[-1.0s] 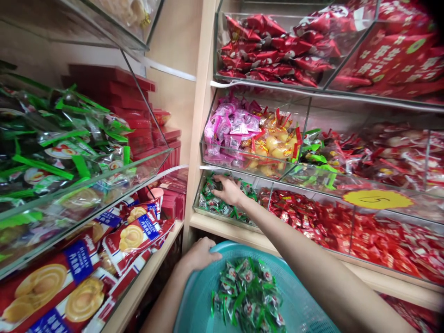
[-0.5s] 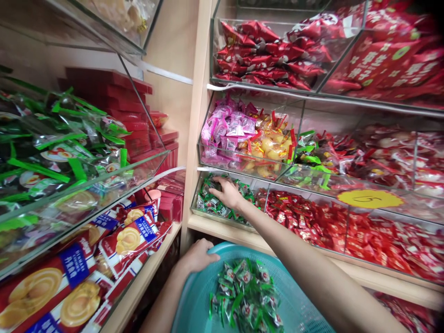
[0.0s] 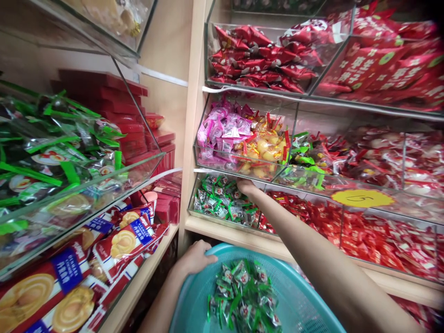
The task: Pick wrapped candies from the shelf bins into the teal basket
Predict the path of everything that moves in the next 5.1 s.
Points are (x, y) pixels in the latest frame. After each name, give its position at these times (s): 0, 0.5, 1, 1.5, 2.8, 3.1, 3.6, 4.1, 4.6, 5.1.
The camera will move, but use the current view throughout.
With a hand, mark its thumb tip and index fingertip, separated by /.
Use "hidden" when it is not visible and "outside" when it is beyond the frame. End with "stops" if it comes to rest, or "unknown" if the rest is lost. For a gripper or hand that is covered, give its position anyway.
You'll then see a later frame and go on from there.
teal plastic basket: (250, 296) (251, 298) (258, 321) outside (256, 308) (256, 307) (253, 295) (248, 290) (251, 292) (251, 293)
green wrapped candy: hidden hidden (225, 187) (261, 271) hidden hidden hidden hidden hidden hidden
right hand: (234, 179)/(233, 182) (227, 185)/(225, 179) (224, 190)/(218, 179) (263, 280)/(255, 260) (253, 216)/(252, 214) (245, 204)/(245, 200) (227, 182)/(225, 177) (212, 187)/(212, 180) (210, 206)/(210, 193) (211, 202)/(213, 191)

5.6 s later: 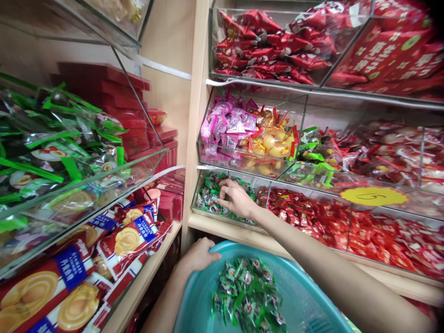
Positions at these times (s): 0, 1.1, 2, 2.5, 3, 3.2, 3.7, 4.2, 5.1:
teal plastic basket: (255, 295) (258, 296) (257, 297) (257, 297) (256, 295) (255, 290) (254, 289) (251, 284) (259, 296)
right hand: (215, 202)/(221, 201) (233, 183)/(234, 189) (226, 208)/(217, 200) (227, 204)/(220, 193) (223, 200)/(220, 192) (215, 188)/(211, 182) (217, 191)/(214, 188) (218, 182)/(219, 175) (234, 171)/(231, 174)

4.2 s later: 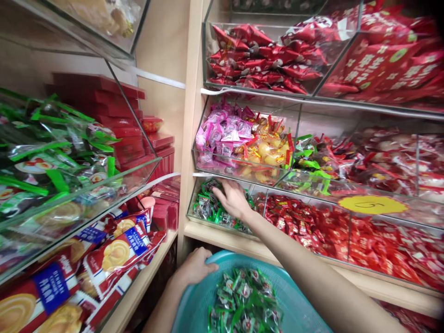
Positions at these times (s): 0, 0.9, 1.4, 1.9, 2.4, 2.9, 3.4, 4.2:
teal plastic basket: (250, 299) (258, 312) (255, 310) (261, 317) (262, 321) (261, 320) (261, 320) outside
green wrapped candy: hidden hidden hidden hidden hidden hidden (243, 189) (290, 283)
right hand: (215, 190)/(217, 182) (231, 178)/(229, 181) (238, 182)/(234, 177) unknown

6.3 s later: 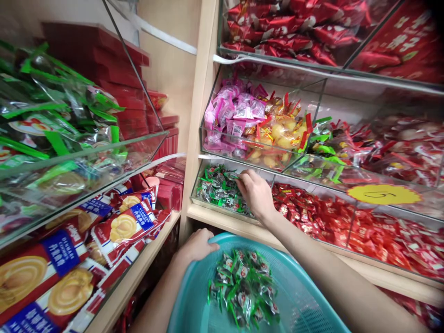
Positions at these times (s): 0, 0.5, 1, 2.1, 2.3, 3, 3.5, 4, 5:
teal plastic basket: (253, 290) (256, 302) (254, 301) (254, 297) (254, 293) (253, 282) (258, 292) (257, 294) (259, 304)
right hand: (238, 180)/(237, 180) (233, 194)/(233, 184) (232, 206)/(229, 193) (238, 196)/(235, 184) (233, 196)/(232, 186) (215, 173)/(223, 164) (246, 200)/(243, 184) (245, 199)/(244, 186) (251, 205)/(241, 185)

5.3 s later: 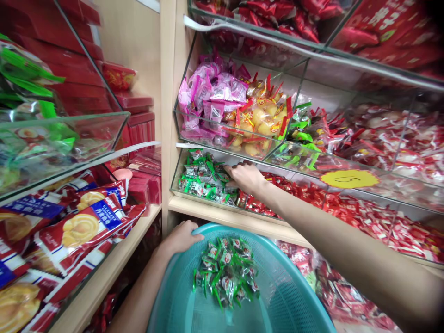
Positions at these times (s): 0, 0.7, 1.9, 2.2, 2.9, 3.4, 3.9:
teal plastic basket: (237, 286) (238, 279) (238, 285) (239, 286) (242, 305) (235, 292) (261, 329)
left hand: (204, 237)/(197, 241) (203, 237)/(195, 242) (203, 237)/(195, 241) (203, 237)/(195, 242) (205, 237)/(198, 242) (207, 237)/(199, 242) (227, 246)/(215, 249)
right hand: (229, 185)/(227, 171) (232, 182)/(229, 175) (221, 169)/(221, 168) unknown

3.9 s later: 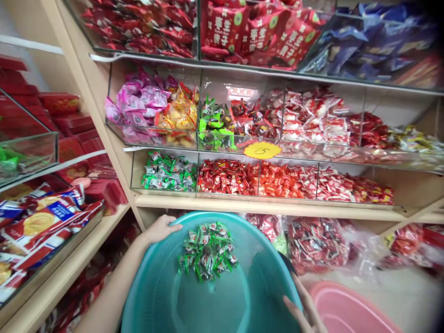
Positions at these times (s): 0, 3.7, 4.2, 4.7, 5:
pile of green wrapped candies: (208, 251) (213, 239) (226, 242) (210, 249) (210, 249)
left hand: (185, 225)/(178, 232) (231, 291)/(243, 267) (225, 241)/(224, 225) (175, 226)/(175, 231) (165, 245)/(154, 253)

